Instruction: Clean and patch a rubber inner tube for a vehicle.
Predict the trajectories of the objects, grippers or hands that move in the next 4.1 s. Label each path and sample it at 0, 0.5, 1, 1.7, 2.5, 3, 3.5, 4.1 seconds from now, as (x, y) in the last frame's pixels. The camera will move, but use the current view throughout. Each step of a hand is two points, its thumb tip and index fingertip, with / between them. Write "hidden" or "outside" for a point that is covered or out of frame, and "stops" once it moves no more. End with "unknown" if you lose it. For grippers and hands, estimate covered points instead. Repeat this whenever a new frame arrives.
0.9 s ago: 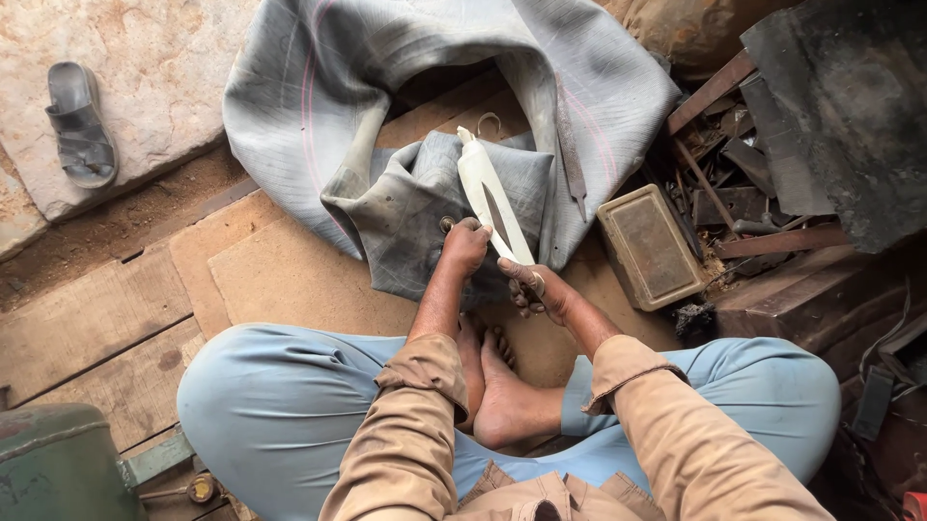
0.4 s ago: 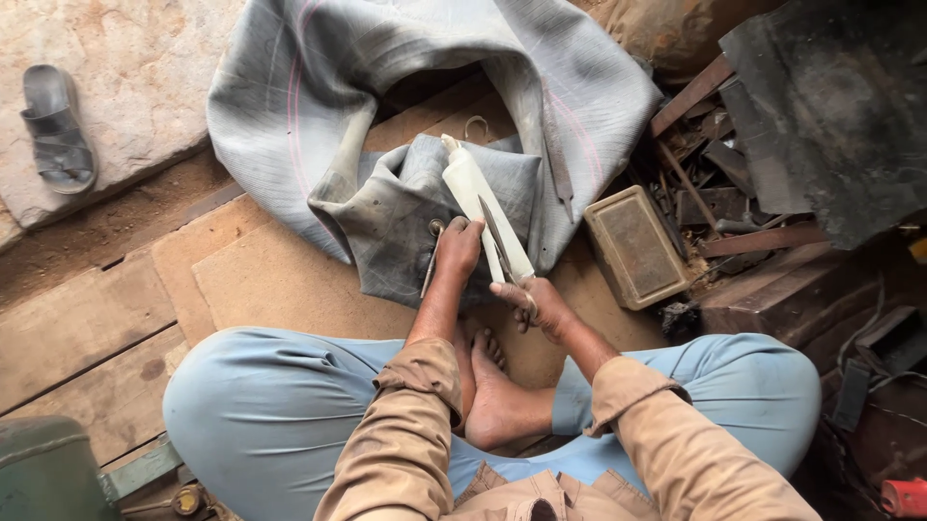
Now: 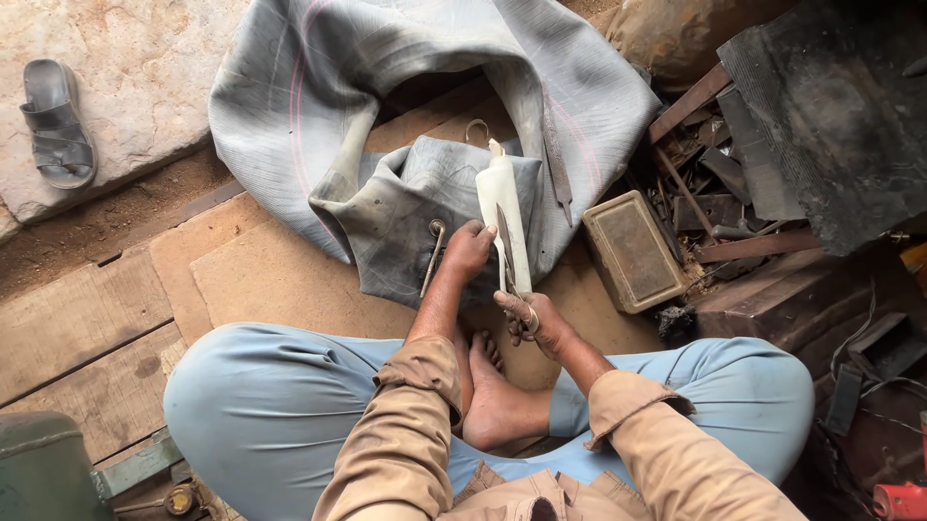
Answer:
metal scissors with brass handles: (511, 272) (508, 262) (507, 260) (505, 243) (505, 225) (502, 223) (498, 212) (489, 197)
left hand: (494, 227)/(492, 231) (491, 235)/(492, 239) (491, 231)/(494, 237) (490, 221)/(493, 230) (488, 204)/(492, 213) (481, 194)/(487, 205) (482, 191)/(485, 201) (477, 192)/(479, 199)
right hand: (500, 295)/(509, 317) (500, 274)/(510, 303) (493, 283)/(504, 300) (493, 258)/(505, 287) (491, 240)/(501, 268) (486, 240)/(501, 266) (484, 218)/(496, 252) (481, 205)/(498, 233)

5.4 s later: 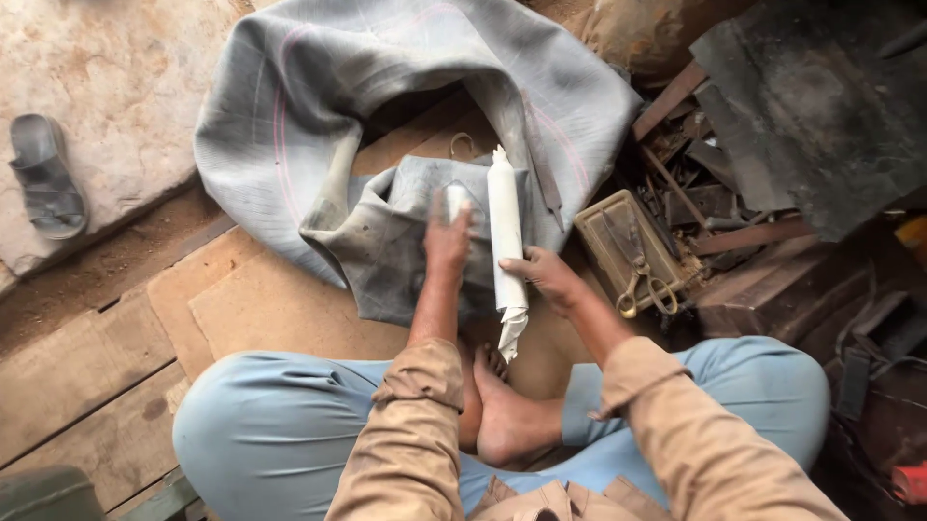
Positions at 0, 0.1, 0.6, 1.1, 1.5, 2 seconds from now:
white roll of patch rubber: (505, 243) (510, 246) (551, 288) (543, 282) (650, 318) (760, 287)
small white piece of patch rubber: (458, 201) (463, 205) (491, 225) (519, 245) (542, 260) (549, 249)
left hand: (466, 210)/(442, 195) (487, 207)/(482, 201) (536, 232)/(544, 216) (541, 245)/(537, 226) (552, 259)/(529, 246) (554, 254)/(532, 244)
right hand: (503, 262)/(500, 262) (517, 261)/(504, 262) (548, 240)/(556, 190) (582, 346)/(599, 305) (620, 320)/(613, 324) (769, 272)/(759, 272)

